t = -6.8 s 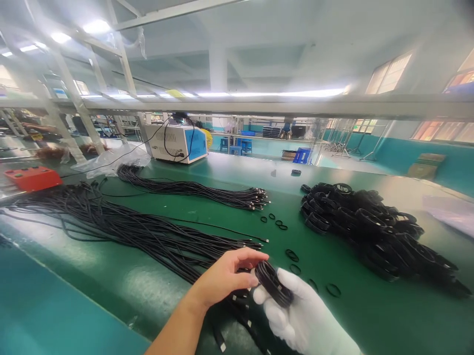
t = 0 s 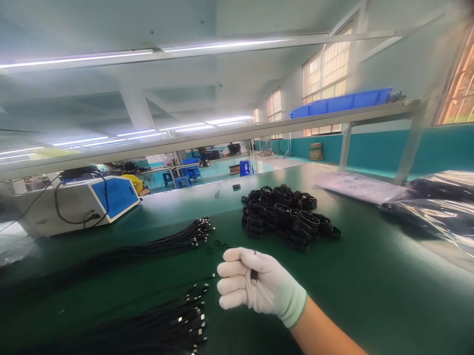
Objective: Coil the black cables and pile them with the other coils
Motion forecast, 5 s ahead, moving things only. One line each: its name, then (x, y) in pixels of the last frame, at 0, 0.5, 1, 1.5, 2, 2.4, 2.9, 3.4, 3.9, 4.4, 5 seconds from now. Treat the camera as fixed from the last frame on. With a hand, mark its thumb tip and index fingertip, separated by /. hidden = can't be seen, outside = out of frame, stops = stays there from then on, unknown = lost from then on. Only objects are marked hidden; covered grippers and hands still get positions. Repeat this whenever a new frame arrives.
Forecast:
black cable: (254, 275) outside (226, 332) outside (218, 341) outside (212, 344) outside (213, 339) outside outside
right hand: (244, 254)/(235, 262) (206, 348)/outside (213, 300)/(198, 309) outside (200, 325)/(194, 322) outside (197, 326)/(189, 318) outside (200, 316)/(193, 309) outside outside

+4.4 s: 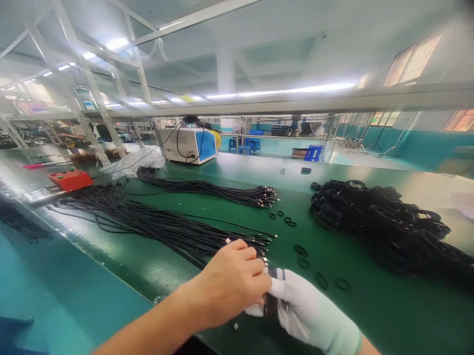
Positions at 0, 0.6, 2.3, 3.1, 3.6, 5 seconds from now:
black cable: (271, 296) (281, 314) (287, 309) (274, 284) (278, 288) (279, 289)
left hand: (270, 295)/(257, 291) (271, 284)/(268, 286) (277, 301)/(295, 296) (265, 271)/(283, 277) (266, 272)/(271, 265) (260, 277)/(270, 280)
right hand: (266, 281)/(256, 277) (277, 295)/(257, 303) (280, 334)/(260, 321) (267, 316)/(251, 276) (270, 293)/(256, 288) (271, 308)/(264, 300)

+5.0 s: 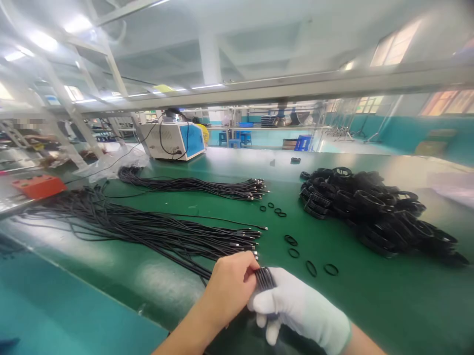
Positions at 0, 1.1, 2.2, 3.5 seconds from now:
black cable: (266, 286) (278, 262) (266, 282) (278, 275)
left hand: (246, 276)/(256, 277) (260, 264)/(254, 278) (271, 325)/(268, 277) (275, 269)/(282, 251)
right hand: (256, 308)/(250, 299) (272, 267)/(265, 263) (255, 301)/(259, 247) (289, 271)/(257, 267)

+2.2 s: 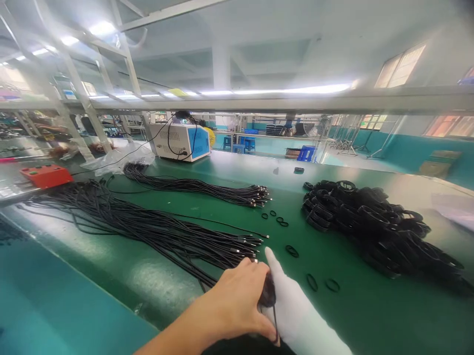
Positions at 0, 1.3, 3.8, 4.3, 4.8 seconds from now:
black cable: (268, 291) (284, 284) hidden hidden hidden
black cable: (207, 220) (207, 220) (196, 225) (227, 227) (273, 242)
left hand: (273, 335)/(271, 285) (282, 277)/(289, 260) (195, 223)/(195, 221) (227, 229)/(227, 223) (267, 251)/(260, 245)
right hand: (256, 309)/(262, 254) (295, 281)/(262, 273) unknown

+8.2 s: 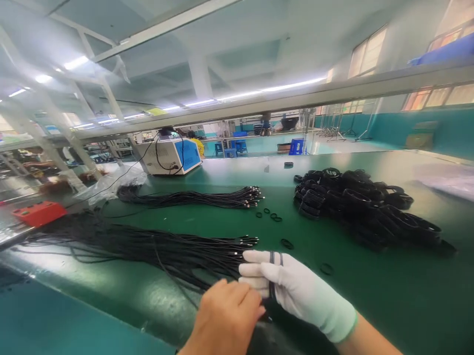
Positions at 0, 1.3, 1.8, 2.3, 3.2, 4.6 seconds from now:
black cable: (273, 277) (254, 322) (269, 277) (259, 296) (261, 317) (262, 309)
left hand: (254, 302)/(252, 312) (247, 310)/(249, 309) (234, 298)/(243, 301) (251, 295)/(244, 297) (251, 285)/(253, 284) (247, 301)/(260, 295)
right hand: (264, 267)/(252, 260) (253, 347)/(249, 336) (263, 255)/(253, 249) (249, 288)/(240, 289) (256, 300)/(243, 307) unknown

